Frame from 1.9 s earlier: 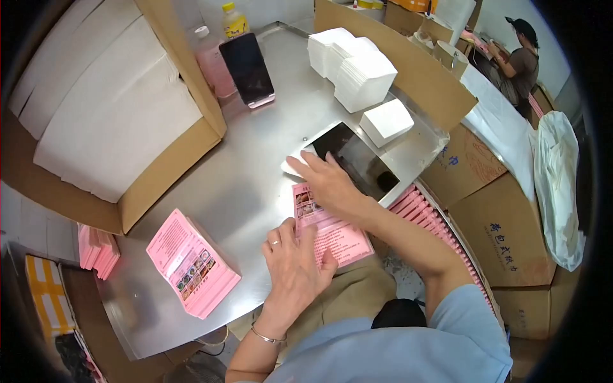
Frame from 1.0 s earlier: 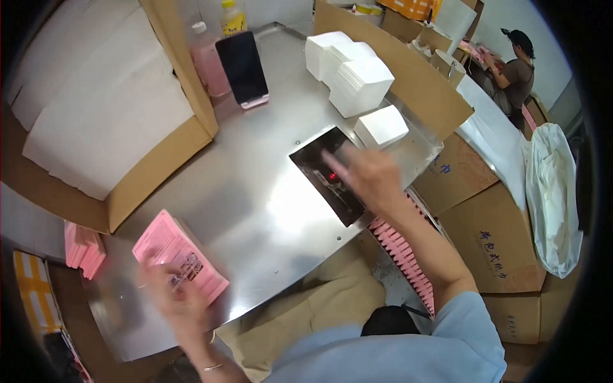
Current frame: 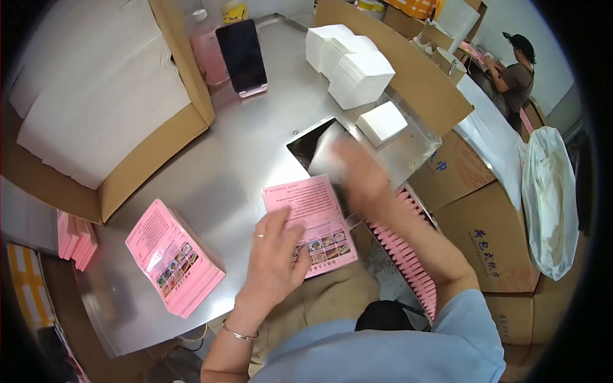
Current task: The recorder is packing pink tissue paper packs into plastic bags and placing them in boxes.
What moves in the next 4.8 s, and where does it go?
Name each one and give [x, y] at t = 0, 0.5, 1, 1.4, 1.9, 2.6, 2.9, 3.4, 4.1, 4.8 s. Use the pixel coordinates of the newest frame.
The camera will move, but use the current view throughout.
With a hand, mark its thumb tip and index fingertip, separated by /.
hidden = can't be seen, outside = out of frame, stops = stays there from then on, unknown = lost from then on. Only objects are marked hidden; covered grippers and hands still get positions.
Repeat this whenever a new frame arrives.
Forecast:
pink printed tissue wrapper: [310, 224] [287, 220] [312, 219] [291, 175] [347, 156] hidden hidden hidden hidden hidden
pink printed tissue wrapper: [165, 251] [165, 251] [165, 251] [165, 251] [173, 250] [314, 213] [299, 182] [291, 206] [310, 207] [311, 214]
folded white tissues: hidden hidden hidden hidden [376, 129] [352, 136] hidden hidden hidden hidden
folded white tissues: hidden hidden hidden hidden hidden [386, 128] [386, 128] [368, 142] hidden hidden
folded white tissues: hidden hidden hidden hidden hidden hidden hidden hidden [364, 69] [345, 108]
left hand: [302, 249]/[302, 228] [305, 241]/[286, 209] [314, 244]/[299, 216] [310, 235]/[294, 192] [170, 274]/[163, 262] [309, 245]/[309, 224] [317, 243]/[292, 199] [305, 232]/[284, 204] [321, 232]/[305, 212] [313, 246]/[302, 216]
right hand: [345, 178]/[334, 159] [339, 171]/[340, 152] [390, 138]/[384, 117] [296, 188]/[288, 175] [373, 136]/[377, 129] [362, 155]/[358, 134] [297, 213]/[297, 205] [363, 159]/[365, 150] [358, 77]/[367, 80] [360, 132]/[353, 107]

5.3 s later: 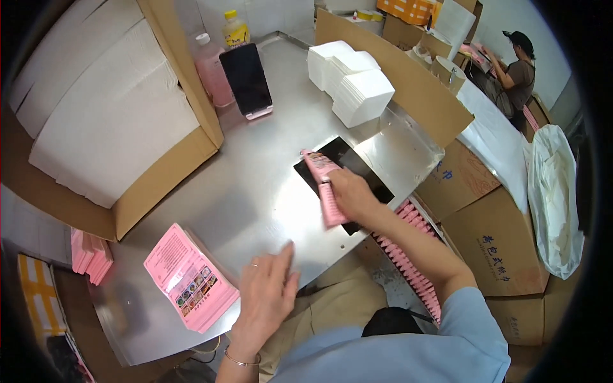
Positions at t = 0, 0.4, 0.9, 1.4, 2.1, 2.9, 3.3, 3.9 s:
pink printed tissue wrapper: [326, 187] [357, 175] hidden hidden hidden hidden hidden hidden
pink printed tissue wrapper: [181, 272] [190, 267] [193, 258] [309, 232] [297, 230] [314, 237] [317, 234] [304, 192]
folded white tissues: hidden hidden hidden hidden [378, 120] [377, 121] [379, 111] [300, 190]
stack of white tissues: [363, 97] [365, 94] [388, 108] [384, 123] stops
left hand: [289, 274]/[291, 247] [185, 274]/[167, 257] [182, 283]/[172, 276] [312, 258]/[306, 239] [316, 251]/[293, 223] [309, 265]/[306, 236] [312, 264]/[308, 236] [296, 262]/[275, 223]
right hand: [329, 188]/[324, 177] [351, 121]/[362, 90] [359, 119]/[367, 122] [364, 155]/[357, 133] [380, 130]/[387, 122] [379, 129]/[382, 117] [383, 123]/[383, 117] [311, 193]/[306, 185]

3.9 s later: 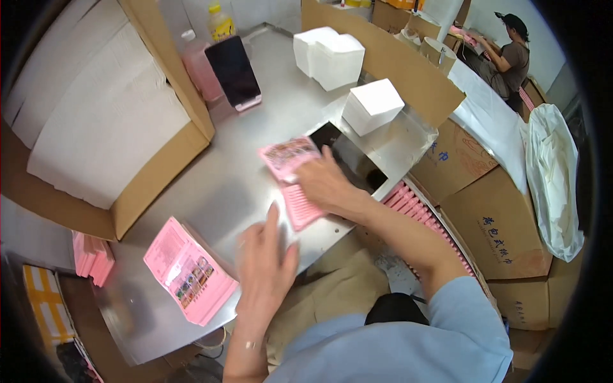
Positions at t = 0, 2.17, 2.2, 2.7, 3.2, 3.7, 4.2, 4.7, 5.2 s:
clear plastic bag: hidden [218, 236] [217, 237] [204, 215] [211, 206] [182, 189] [193, 203] [230, 209] [230, 209]
left hand: [290, 250]/[266, 211] [203, 286]/[174, 268] [217, 286]/[190, 264] [225, 243]/[218, 238] [214, 268]/[197, 251] [166, 286]/[154, 267] [148, 280]/[153, 266] [220, 260]/[225, 245] [421, 316]/[434, 304]
right hand: [302, 181]/[297, 173] [266, 232]/[250, 196] [265, 243]/[249, 207] [232, 220]/[217, 199] [278, 205]/[272, 193] [289, 172]/[275, 161] [272, 177]/[269, 177] [467, 302]/[481, 296] [455, 304]/[481, 310]

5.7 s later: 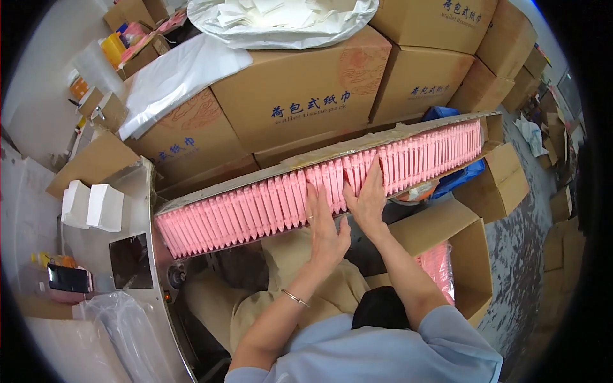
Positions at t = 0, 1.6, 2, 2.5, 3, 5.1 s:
row of pink tissue packs: [292, 198] [288, 200] [295, 199] [269, 230] [176, 377] [121, 337]
left hand: [339, 218]/[319, 186] [247, 225]/[211, 216] [259, 222]/[217, 208] [250, 271]/[193, 267] outside [179, 281]/[166, 273]
right hand: [347, 185]/[378, 157] [353, 179]/[370, 158] [330, 192]/[362, 155] [359, 203]/[367, 170] [198, 352]/[163, 306] [276, 185]/[268, 168]

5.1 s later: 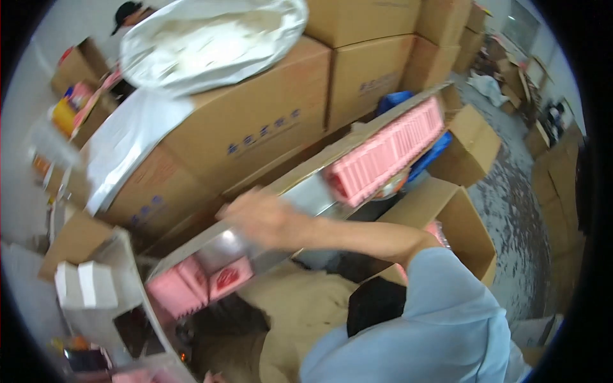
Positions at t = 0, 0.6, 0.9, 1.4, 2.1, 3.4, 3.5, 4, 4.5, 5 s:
row of pink tissue packs: [385, 153] [374, 183] [356, 187] [283, 227] [272, 230] [274, 227] [276, 225] [275, 230] [284, 236] outside
left hand: [186, 348]/[172, 344] [330, 234]/[307, 220] [332, 238]/[283, 228] [241, 278]/[202, 277] [234, 268]/[191, 264] [226, 269]/[185, 265] [226, 269]/[185, 265] [252, 260]/[200, 252] [262, 275]/[204, 271] outside
right hand: [242, 234]/[229, 220] [429, 117]/[431, 105] [406, 125]/[408, 127] [371, 158]/[376, 153] [268, 265]/[268, 240] [327, 205]/[322, 193] [329, 204]/[324, 194] [309, 208]/[328, 162] [331, 215]/[348, 169] [264, 356]/[226, 303]

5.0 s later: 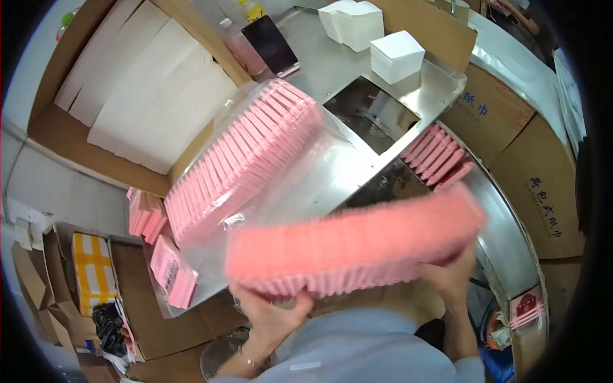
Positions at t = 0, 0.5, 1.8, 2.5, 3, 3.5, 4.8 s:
clear plastic bag: [249, 172] [249, 172] [267, 164] [213, 150] [230, 147] [517, 169] outside
row of pink tissue packs: [244, 158] [244, 158] [236, 132] [252, 193] [264, 183] [481, 189] [399, 380]
row of pink tissue packs: [354, 247] [273, 217] [257, 172] [195, 149] [206, 137] [554, 183] outside
left hand: [315, 292]/[257, 259] [234, 264]/[196, 240] [241, 246]/[237, 241] [102, 156]/[109, 154] [99, 198]/[117, 188] [489, 284]/[510, 260] [438, 313]/[440, 308]
right hand: [415, 268]/[458, 216] [315, 177]/[337, 135] [381, 117]/[392, 114] [137, 119]/[166, 96] [195, 119]/[194, 118] [284, 152]/[336, 116] outside

